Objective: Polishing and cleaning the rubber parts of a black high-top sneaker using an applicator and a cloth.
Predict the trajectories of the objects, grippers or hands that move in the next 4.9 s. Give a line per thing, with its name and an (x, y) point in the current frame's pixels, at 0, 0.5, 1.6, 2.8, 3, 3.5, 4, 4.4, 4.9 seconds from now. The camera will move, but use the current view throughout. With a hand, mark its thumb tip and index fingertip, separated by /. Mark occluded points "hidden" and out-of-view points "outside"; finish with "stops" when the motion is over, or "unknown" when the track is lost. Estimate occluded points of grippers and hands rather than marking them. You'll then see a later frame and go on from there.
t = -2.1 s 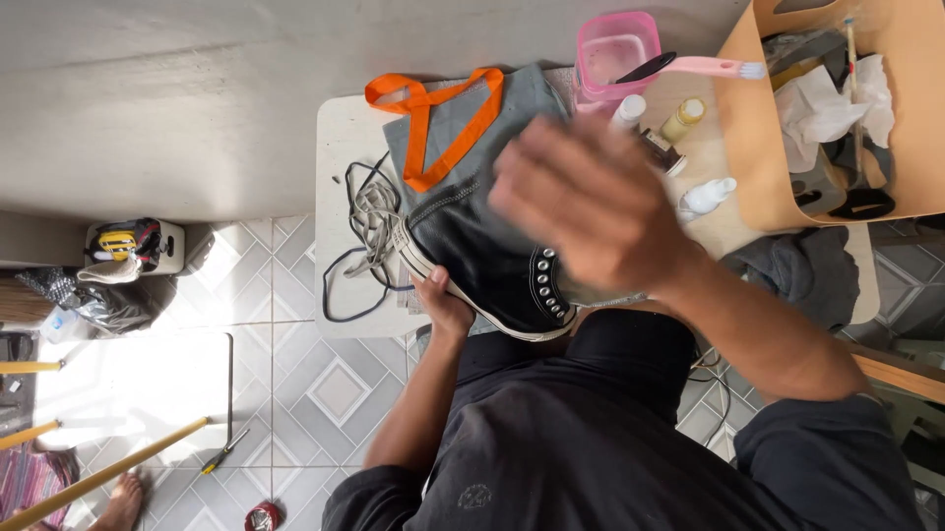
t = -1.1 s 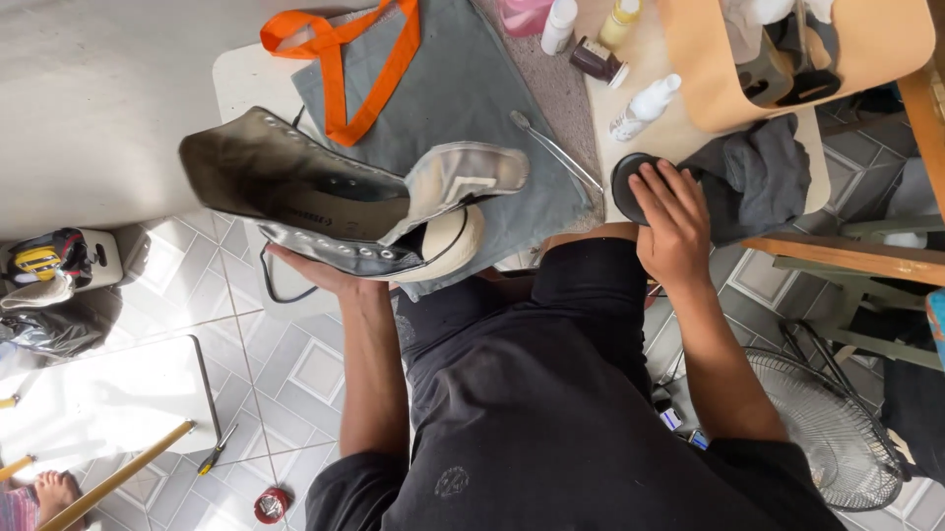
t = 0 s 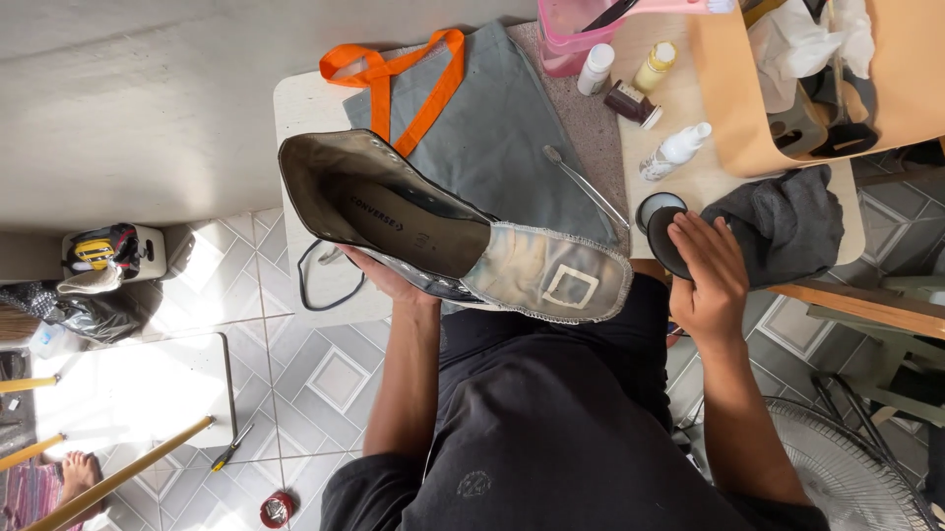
black high-top sneaker: (428, 233) (418, 227) (477, 271) (475, 261) (474, 256) (465, 226) (458, 209) (451, 190) (458, 211)
round black applicator pad: (672, 242) (675, 249) (564, 209) (565, 224) (546, 253) (567, 219) (501, 270) (516, 269) (676, 286)
left hand: (293, 281)/(327, 231) (316, 277)/(358, 232) (372, 244)/(433, 199) (378, 237)/(436, 197) (384, 231)/(443, 193) (399, 207)/(444, 193) (412, 202)/(464, 182) (395, 194)/(427, 173) (361, 205)/(424, 169)
right hand: (677, 249)/(668, 228) (679, 255)/(671, 236) (574, 222)/(567, 180) (572, 238)/(553, 219) (563, 265)/(534, 249) (592, 254)/(566, 210) (509, 290)/(484, 276) (528, 291)/(499, 282) (695, 290)/(693, 274)

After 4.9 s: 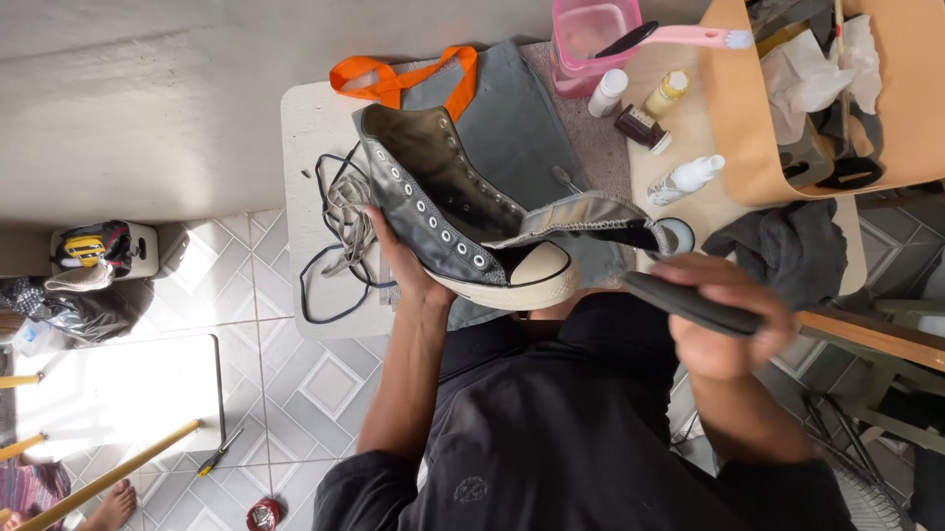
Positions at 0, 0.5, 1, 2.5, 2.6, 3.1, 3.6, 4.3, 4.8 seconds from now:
black high-top sneaker: (465, 218) (493, 243) (511, 261) (433, 231) (433, 233) (435, 229) (490, 248) (458, 258) (428, 251)
round black applicator pad: (690, 304) (546, 225) (522, 318) (689, 264) (692, 261) (691, 259) (553, 287) (534, 308) (672, 244)
left hand: (367, 209)/(431, 174) (424, 190)/(491, 183) (449, 202)/(519, 203) (364, 245)/(416, 202) (367, 247)/(425, 201) (368, 241)/(417, 200) (428, 247)/(482, 219) (410, 281)/(439, 223) (398, 257)/(431, 198)
right hand: (709, 308)/(708, 292) (577, 233)/(543, 213) (524, 335)/(497, 341) (697, 275)/(684, 251) (701, 272)/(688, 248) (701, 270)/(687, 248) (571, 292)/(556, 269) (551, 305)/(533, 299) (689, 258)/(666, 241)

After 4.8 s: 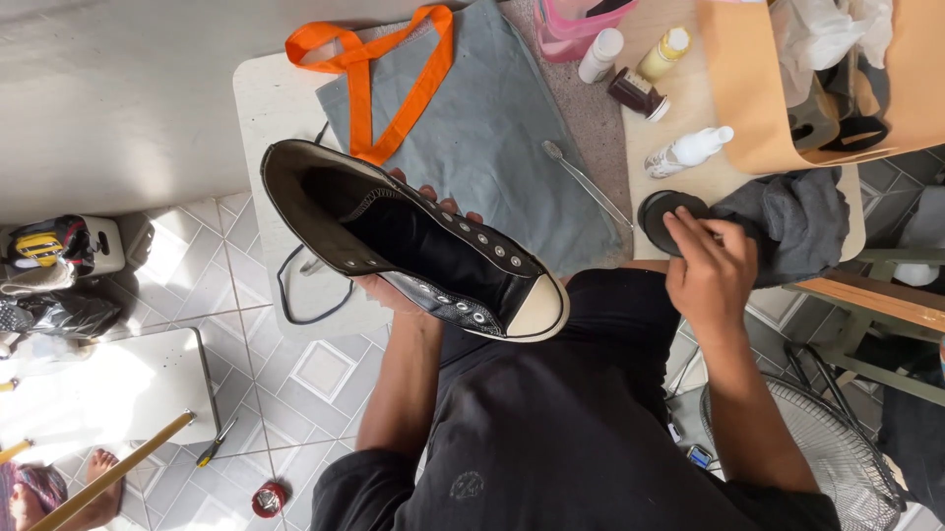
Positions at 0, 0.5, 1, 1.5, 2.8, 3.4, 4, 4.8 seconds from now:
black high-top sneaker: (413, 243) (446, 240) (417, 244) (404, 246) (439, 211) (444, 220) (482, 262) (478, 272)
round black applicator pad: (672, 223) (518, 272) (686, 235) (685, 248) (538, 318) (617, 297) (610, 242) (532, 252)
left hand: (380, 253)/(412, 185) (399, 275)/(435, 211) (352, 277)/(381, 220) (342, 279)/(365, 221) (399, 241)/(441, 205) (379, 248)/(422, 203) (409, 254)/(445, 218) (456, 207)/(525, 187)
right hand: (690, 236)/(666, 219) (528, 286)/(509, 261) (701, 237)/(689, 218) (701, 254)/(688, 232) (572, 320)/(523, 327) (630, 298)/(606, 284) (615, 259)/(613, 216) (555, 267)/(528, 237)

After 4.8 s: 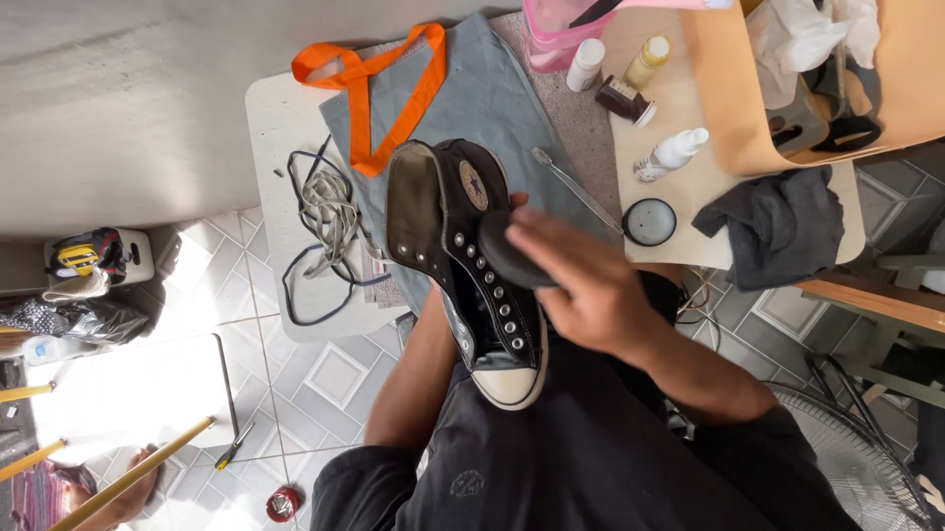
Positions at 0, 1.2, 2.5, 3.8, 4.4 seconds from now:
black high-top sneaker: (472, 273) (453, 201) (490, 288) (414, 254) (407, 211)
round black applicator pad: (512, 249) (619, 284) (558, 280) (544, 287) (520, 321)
left hand: (451, 211)/(517, 191) (442, 247)/(438, 203) (503, 346)/(474, 234) (345, 285)/(402, 214) (371, 245)/(396, 202)
right hand: (536, 264)/(507, 234) (629, 354)/(621, 287) (614, 253)/(548, 275) (565, 273)/(517, 279) (551, 306)/(497, 322)

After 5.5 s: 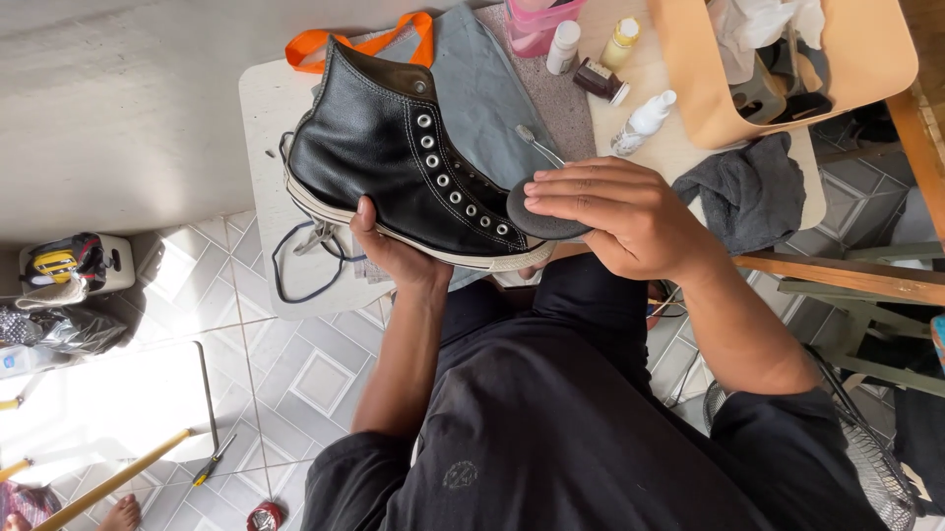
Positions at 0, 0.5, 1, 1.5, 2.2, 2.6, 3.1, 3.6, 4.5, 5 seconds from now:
black high-top sneaker: (396, 162) (415, 176) (416, 167) (442, 169) (463, 165) (455, 160) (461, 181) (467, 182) (421, 129) (410, 125)
round black applicator pad: (546, 211) (553, 235) (496, 236) (481, 244) (473, 115) (471, 150) (464, 183) (454, 177) (565, 144) (565, 144)
dark gray cloth: (747, 192) (747, 192) (747, 192) (747, 192) (747, 192) (747, 192) (747, 192) (747, 192) (747, 192) (763, 206)
left hand: (357, 191)/(386, 158) (386, 198)/(409, 170) (398, 199)/(427, 172) (384, 198)/(451, 168) (399, 96)/(467, 131) (379, 110)/(457, 128) (395, 151)/(446, 147) (403, 151)/(445, 134) (363, 76)/(385, 94) (332, 144)/(326, 151)
right hand: (567, 203)/(527, 207) (594, 225)/(532, 232) (536, 240)/(482, 238) (508, 257)/(458, 259) (501, 126)/(459, 120) (512, 155)/(459, 151) (509, 184)/(447, 184) (487, 176)/(434, 168) (589, 204)/(611, 161) (799, 248)/(833, 223)

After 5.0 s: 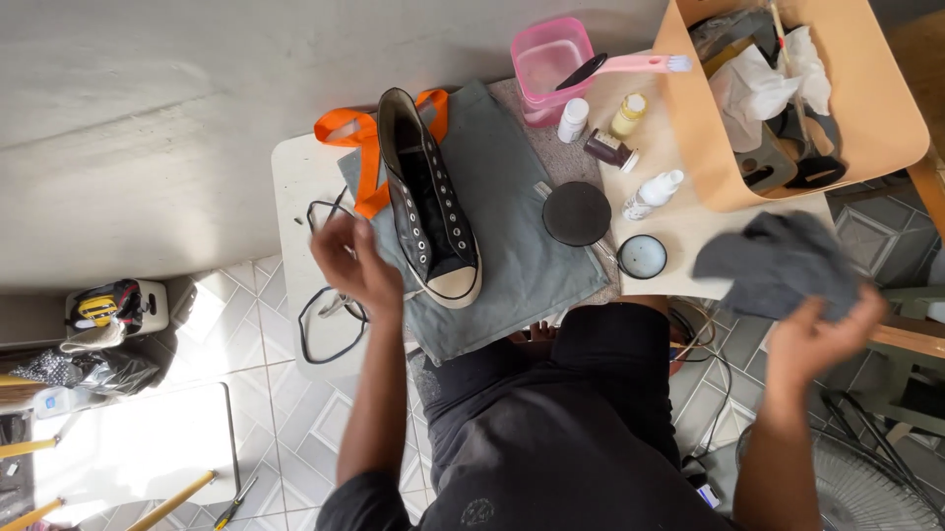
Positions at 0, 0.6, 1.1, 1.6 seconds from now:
dark gray cloth: (780, 265) (726, 350) (767, 347) (772, 266)
left hand: (358, 225)/(352, 230) (656, 397)/(709, 394) (771, 379)/(783, 356) (673, 421)/(702, 393)
right hand: (820, 308)/(853, 285) (754, 376)/(739, 330) (739, 348)/(816, 362) (763, 289)/(823, 245)

